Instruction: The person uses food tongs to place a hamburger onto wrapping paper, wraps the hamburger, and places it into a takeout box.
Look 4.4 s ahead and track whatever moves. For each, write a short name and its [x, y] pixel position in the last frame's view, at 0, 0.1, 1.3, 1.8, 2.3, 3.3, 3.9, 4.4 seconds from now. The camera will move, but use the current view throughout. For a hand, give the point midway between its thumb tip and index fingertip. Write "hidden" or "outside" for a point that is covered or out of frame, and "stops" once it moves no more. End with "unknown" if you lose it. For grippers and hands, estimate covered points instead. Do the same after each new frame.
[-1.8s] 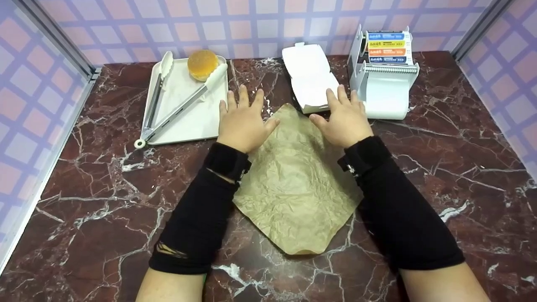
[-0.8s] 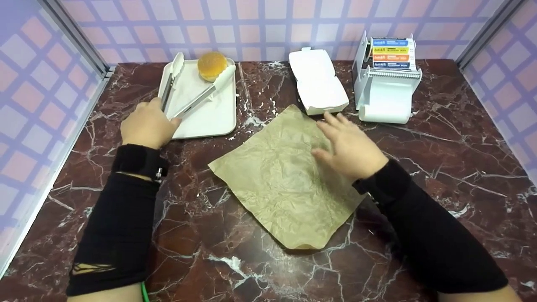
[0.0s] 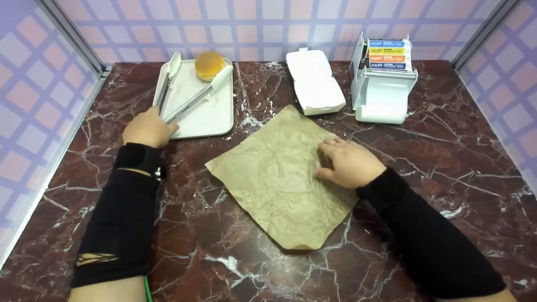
metal tongs with white tips: [176, 99] [177, 99] [177, 98] [188, 93] [253, 80] [294, 96] [269, 104] [270, 109]
white rectangular tray: [194, 99] [194, 99] [194, 99] [194, 99] [194, 99] [190, 100] [200, 109] [205, 110]
hamburger: [210, 65] [210, 65] [210, 65] [210, 65] [210, 65] [210, 65] [233, 81] [240, 87]
left hand: [166, 115] [166, 115] [165, 115] [179, 109] [241, 113] [207, 137] [194, 152] [192, 154]
right hand: [314, 155] [314, 155] [310, 157] [309, 156] [278, 120] [299, 121] [286, 119] [284, 116]

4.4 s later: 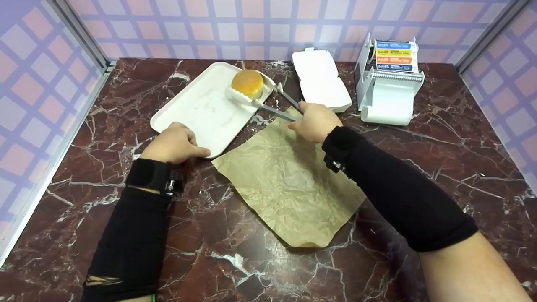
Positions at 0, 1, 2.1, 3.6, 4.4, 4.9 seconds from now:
metal tongs with white tips: [281, 107] [296, 104] [354, 168] [289, 85] [217, 73] [191, 81]
white rectangular tray: [213, 107] [214, 102] [214, 94] stops
hamburger: [247, 85] [254, 79] [302, 159] [305, 161] stops
left hand: [199, 151] [204, 146] [213, 132] [284, 114] [238, 94] [191, 93]
right hand: [291, 115] [314, 112] [383, 168] [296, 124] [305, 132] [336, 127]

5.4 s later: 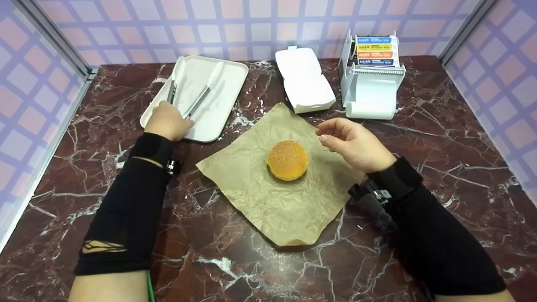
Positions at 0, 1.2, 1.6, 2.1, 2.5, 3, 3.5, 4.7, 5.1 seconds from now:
left hand: [177, 113] [184, 109] [209, 108] [256, 160] [256, 167] [257, 171] stops
right hand: [317, 132] [314, 138] [315, 138] [322, 131] [323, 127] [312, 122] [302, 123] [296, 115] [293, 114]

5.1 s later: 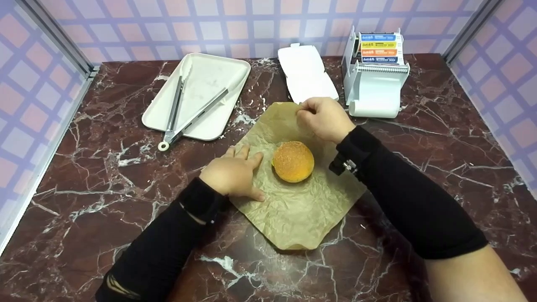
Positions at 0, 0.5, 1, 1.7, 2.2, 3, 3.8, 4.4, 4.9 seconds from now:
left hand: [260, 171] [261, 165] [258, 163] [255, 166] [282, 147] [297, 158] [296, 161] [298, 159] [295, 170]
right hand: [296, 112] [296, 118] [298, 132] [299, 150] [303, 156] [304, 163] [300, 162] [300, 160] [304, 163]

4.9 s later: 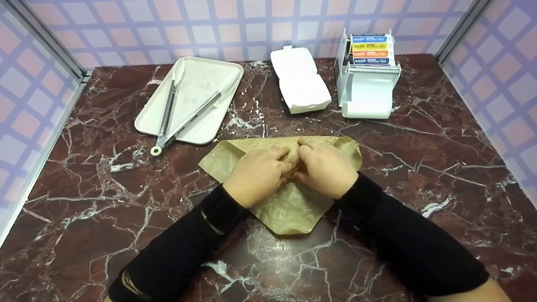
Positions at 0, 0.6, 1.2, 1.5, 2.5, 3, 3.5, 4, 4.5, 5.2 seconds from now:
brown wrapping paper: [286, 178] [285, 175] [285, 176] [285, 175] [287, 160] [287, 156] stops
left hand: [288, 172] [289, 170] [289, 169] [289, 168] [283, 164] [279, 148] [274, 131] [275, 128] [275, 126] [277, 143]
right hand: [297, 166] [295, 219] [297, 231] [294, 223] [303, 160] [305, 142] [306, 138] [304, 135] [284, 152] [279, 152]

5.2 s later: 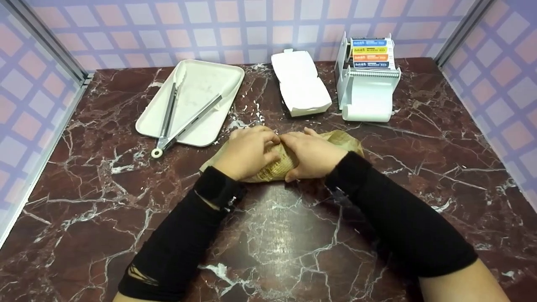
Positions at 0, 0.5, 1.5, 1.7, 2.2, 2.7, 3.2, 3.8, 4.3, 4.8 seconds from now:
left hand: [278, 146] [287, 155] [287, 159] [282, 161] [262, 156] [228, 154] [220, 147] [224, 133] [236, 128] [239, 112]

